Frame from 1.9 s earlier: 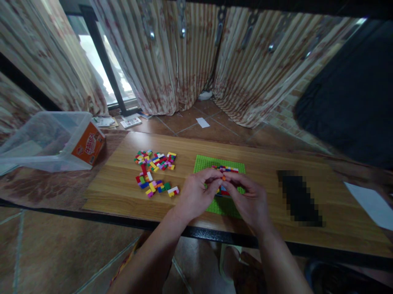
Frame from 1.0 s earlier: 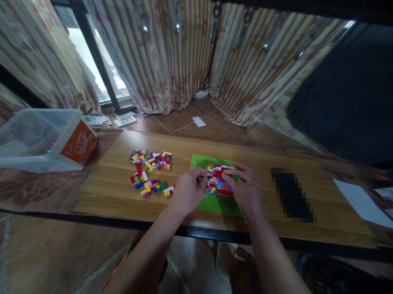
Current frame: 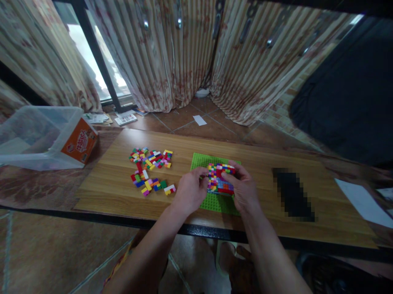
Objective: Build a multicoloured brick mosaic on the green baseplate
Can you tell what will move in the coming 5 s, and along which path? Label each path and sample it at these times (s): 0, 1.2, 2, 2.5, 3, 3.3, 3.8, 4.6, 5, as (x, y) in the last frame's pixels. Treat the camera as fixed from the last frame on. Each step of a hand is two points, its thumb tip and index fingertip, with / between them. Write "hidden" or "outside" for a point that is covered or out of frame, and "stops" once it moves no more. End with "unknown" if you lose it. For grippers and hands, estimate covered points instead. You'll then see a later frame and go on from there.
small red brick: hidden hidden hidden (213, 174) (235, 169) (238, 169) (234, 168) stops
left hand: (205, 179)/(211, 175) (158, 166)/(160, 166) (170, 165)/(173, 166) (209, 176)/(214, 172) (209, 173)/(211, 171) (206, 173)/(210, 173) (208, 176)/(212, 177) stops
right hand: (221, 173)/(229, 162) (231, 171)/(234, 165) (235, 168)/(236, 165) (216, 178)/(209, 172) (238, 173)/(233, 167) (240, 171)/(239, 169) (237, 172)/(235, 171) (236, 171)/(233, 166) (237, 171)/(232, 168)

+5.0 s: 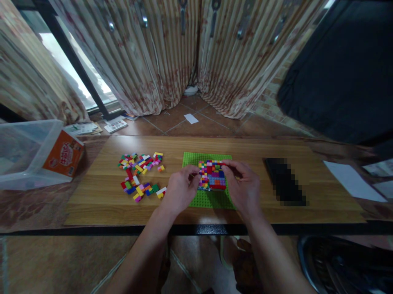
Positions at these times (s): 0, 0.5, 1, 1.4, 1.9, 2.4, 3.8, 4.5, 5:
left hand: (198, 177)/(203, 175) (198, 177)/(202, 175) (198, 177)/(202, 176) (198, 178)/(202, 176) (197, 178)/(202, 177) (198, 178)/(202, 177) (185, 173)/(189, 172) (141, 173)/(144, 172) (164, 165)/(162, 166)
right hand: (226, 167)/(221, 164) (223, 169)/(218, 166) (220, 171)/(215, 168) (219, 171)/(214, 167) (219, 169)/(216, 167) (219, 169)/(217, 169) (219, 170)/(218, 171) (220, 169)/(219, 170) (220, 167)/(216, 168)

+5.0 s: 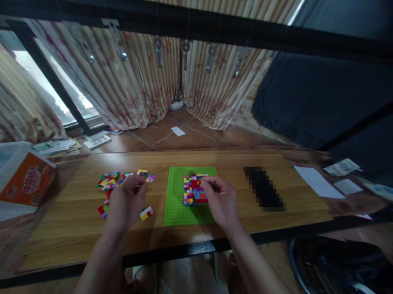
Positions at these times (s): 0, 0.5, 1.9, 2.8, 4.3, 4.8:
small yellow brick: hidden (189, 188) (204, 181) (204, 185) (203, 179) (201, 181)
left hand: (147, 184)/(145, 186) (193, 193)/(190, 192) (184, 182)/(185, 187) (185, 183)/(183, 189) (184, 185)/(184, 191) (187, 188)/(187, 191)
right hand: (202, 182)/(199, 184) (195, 186)/(195, 182) (204, 185)/(202, 180) (205, 186)/(201, 185) (202, 178)/(204, 177) (201, 179)/(203, 177)

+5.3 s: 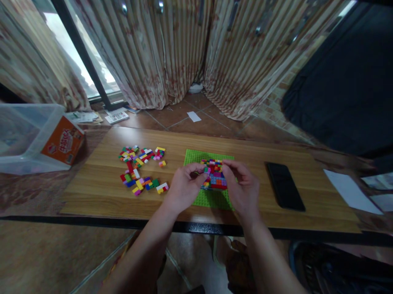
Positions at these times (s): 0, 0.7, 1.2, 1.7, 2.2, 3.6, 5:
small green brick: hidden (212, 170) (224, 166) (230, 165) (230, 165) (229, 165) hidden
left hand: (209, 175)/(210, 175) (213, 175)/(212, 174) (210, 173)/(210, 171) (205, 172)/(206, 171) (205, 172)/(206, 174) (201, 173)/(205, 175) (200, 173)/(203, 173)
right hand: (224, 167)/(221, 163) (214, 172)/(212, 172) (226, 169)/(224, 167) (232, 166)/(231, 166) (233, 167)/(230, 166) (229, 163)/(227, 165) (224, 162)/(219, 165)

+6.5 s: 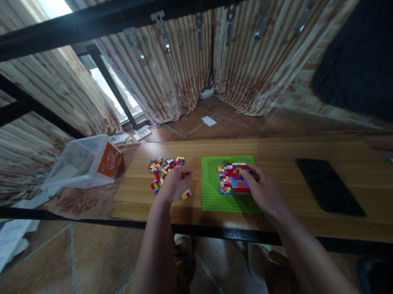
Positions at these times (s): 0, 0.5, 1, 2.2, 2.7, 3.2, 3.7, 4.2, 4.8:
white and pink brick cluster: (187, 193) (187, 193) (187, 177) (230, 176) (234, 182) (218, 175) stops
small yellow brick: (184, 197) hidden hidden (234, 177) (235, 181) (248, 173) (238, 175) (236, 175) (235, 176)
left hand: (193, 177)/(196, 178) (185, 196)/(189, 194) (187, 180)/(188, 179) (234, 180)/(229, 179) (235, 182)/(231, 182) (220, 174)/(217, 176) (220, 176)/(218, 178) stops
right hand: (242, 169)/(242, 166) (243, 171)/(244, 167) (247, 168)/(247, 164) (233, 179)/(230, 182) (235, 180)/(233, 183) (249, 174)/(247, 175) (239, 176)/(236, 176) (238, 175)/(236, 175) (237, 178)/(234, 180)

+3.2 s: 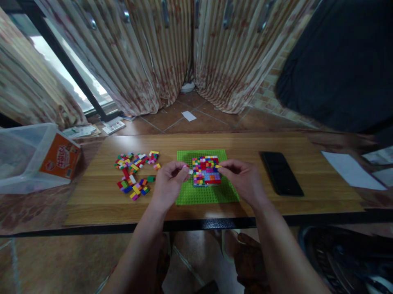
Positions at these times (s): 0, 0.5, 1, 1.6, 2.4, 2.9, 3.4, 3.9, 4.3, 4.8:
small yellow brick: (218, 167) (209, 169) (207, 169) (206, 170) (202, 171) (203, 171) hidden hidden hidden hidden
right hand: (218, 167)/(218, 168) (210, 169)/(208, 170) (209, 169)/(208, 169) (208, 172)/(206, 174) (206, 172)/(201, 175) (215, 167)/(210, 166) (205, 166)/(218, 154) (203, 167)/(214, 155) stops

